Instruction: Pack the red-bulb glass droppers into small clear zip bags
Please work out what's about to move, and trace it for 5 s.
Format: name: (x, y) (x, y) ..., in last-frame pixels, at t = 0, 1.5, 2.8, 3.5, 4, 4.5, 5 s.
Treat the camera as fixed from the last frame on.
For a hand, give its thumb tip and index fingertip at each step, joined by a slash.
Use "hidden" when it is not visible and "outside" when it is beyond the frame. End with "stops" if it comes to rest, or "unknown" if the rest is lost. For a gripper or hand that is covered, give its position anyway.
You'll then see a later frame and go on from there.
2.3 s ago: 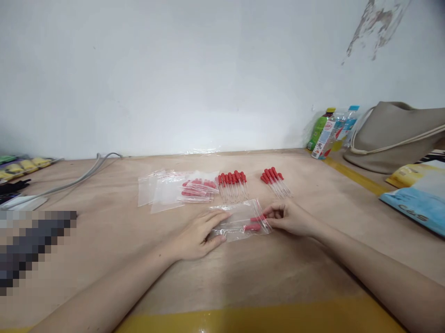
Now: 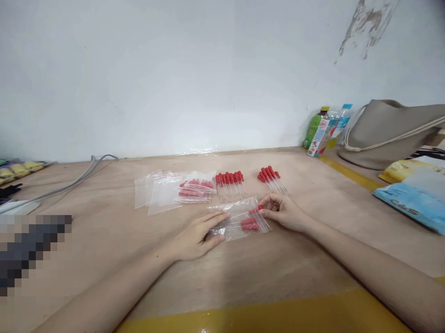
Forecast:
red-bulb glass dropper: (249, 213) (237, 218) (237, 218) (237, 218) hidden hidden hidden
red-bulb glass dropper: hidden (268, 184) (264, 200) (256, 212) (245, 212) (238, 215) (237, 215)
right hand: (258, 212)/(260, 208) (266, 189)/(270, 198) (259, 201)/(267, 195) (268, 209)/(263, 196) (257, 205)/(258, 194) (253, 209)/(248, 198) (264, 186)/(264, 180)

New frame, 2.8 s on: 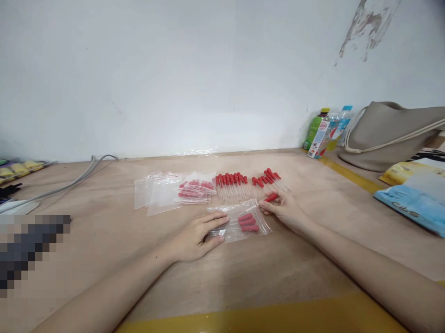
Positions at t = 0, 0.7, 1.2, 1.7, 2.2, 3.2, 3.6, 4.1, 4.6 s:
red-bulb glass dropper: (264, 202) (256, 213) (245, 213) (238, 216) (237, 217) hidden hidden hidden hidden
red-bulb glass dropper: hidden hidden hidden hidden (266, 187) (253, 204) (251, 212) (248, 211) (241, 210)
right hand: (259, 202)/(267, 196) (268, 211)/(263, 198) (257, 206)/(258, 195) (253, 210)/(248, 199) (264, 187)/(264, 182) (260, 200)/(259, 195) (256, 213)/(254, 211) (252, 214)/(249, 209) (249, 207)/(251, 210)

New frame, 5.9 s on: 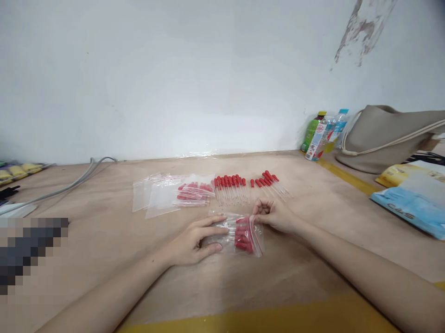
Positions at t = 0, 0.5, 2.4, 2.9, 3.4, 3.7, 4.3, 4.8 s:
clear zip bag: (234, 234) (233, 236) hidden (161, 201) stops
clear zip bag: hidden hidden hidden (172, 187) (165, 186) (197, 183) (230, 226) (234, 232)
red-bulb glass dropper: hidden hidden hidden hidden (263, 189) (263, 189) (264, 195) (272, 195)
right hand: (250, 219)/(257, 216) (253, 219)/(250, 218) (254, 219)/(248, 220) (253, 219)/(247, 220) (259, 206)/(254, 206) (270, 192)/(270, 194) (268, 197)/(272, 198) (271, 192)/(269, 178)

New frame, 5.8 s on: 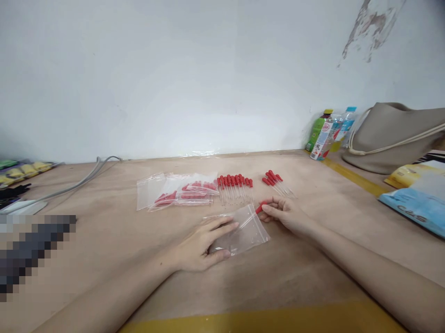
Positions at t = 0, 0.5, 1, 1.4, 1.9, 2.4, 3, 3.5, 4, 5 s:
red-bulb glass dropper: (254, 214) (252, 226) (239, 231) stops
red-bulb glass dropper: hidden hidden (283, 185) (283, 185) (282, 183) (275, 194) (256, 218) (248, 221) (236, 232) (236, 232)
left hand: (227, 254)/(239, 225) (228, 255)/(241, 227) (227, 249)/(239, 228) (227, 242)/(236, 228) (227, 241)/(237, 230) (227, 240)/(236, 225) (227, 239)/(233, 218) (227, 239)/(234, 217) (227, 241)/(226, 226) (226, 241)/(236, 229)
right hand: (262, 206)/(263, 206) (264, 230)/(264, 224) (255, 229)/(249, 233) (284, 188)/(286, 184) (282, 186)/(282, 184) (266, 202)/(284, 177) (262, 206)/(262, 206) (257, 222)/(263, 217) (262, 208)/(261, 211) (270, 198)/(269, 183)

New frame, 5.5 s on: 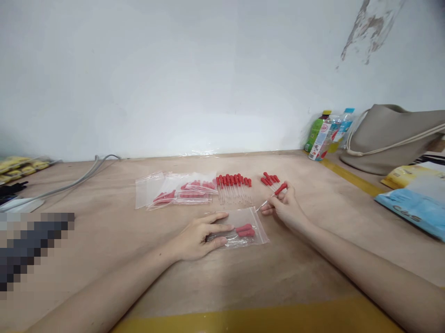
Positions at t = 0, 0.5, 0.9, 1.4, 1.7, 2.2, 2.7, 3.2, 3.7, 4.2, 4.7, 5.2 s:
red-bulb glass dropper: (273, 196) (266, 202) (258, 211) (245, 223) (234, 227) stops
red-bulb glass dropper: hidden hidden hidden hidden hidden hidden hidden (270, 188) (277, 187) (284, 191) (274, 193) (285, 208)
left hand: (225, 241)/(235, 227) (225, 241)/(234, 223) (226, 240)/(233, 215) (226, 240)/(233, 215) (227, 241)/(234, 217) (226, 241)/(233, 220) stops
right hand: (265, 197)/(279, 182) (263, 197)/(269, 193) (264, 201)/(264, 201) (257, 223)/(261, 219) (248, 222)/(247, 226) (275, 192)/(276, 189) (270, 195)/(271, 194) (268, 194)/(274, 201) (284, 188)/(289, 195) (286, 175)/(287, 180) (265, 196)/(264, 198) (286, 213)/(286, 216)

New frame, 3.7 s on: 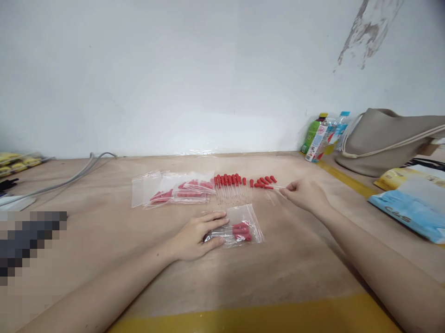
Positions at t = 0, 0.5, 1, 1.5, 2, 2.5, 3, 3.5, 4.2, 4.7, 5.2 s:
red-bulb glass dropper: (275, 188) (282, 191) (272, 193) (282, 208) (259, 216) (237, 219) (235, 220) (235, 220) (235, 220) hidden hidden
red-bulb glass dropper: (265, 189) (265, 189) (265, 189) (265, 189) (268, 192) (270, 195) (273, 199) (274, 197) (255, 204) (237, 217) (229, 217)
right hand: (281, 189)/(286, 196) (284, 176)/(284, 181) (263, 197)/(261, 198) (283, 213)/(282, 216) (260, 221)/(257, 220) (255, 216)/(252, 213) (261, 202)/(267, 201) (272, 189)/(276, 176) (258, 199)/(266, 198) (244, 215)/(246, 215) (247, 213)/(242, 216)

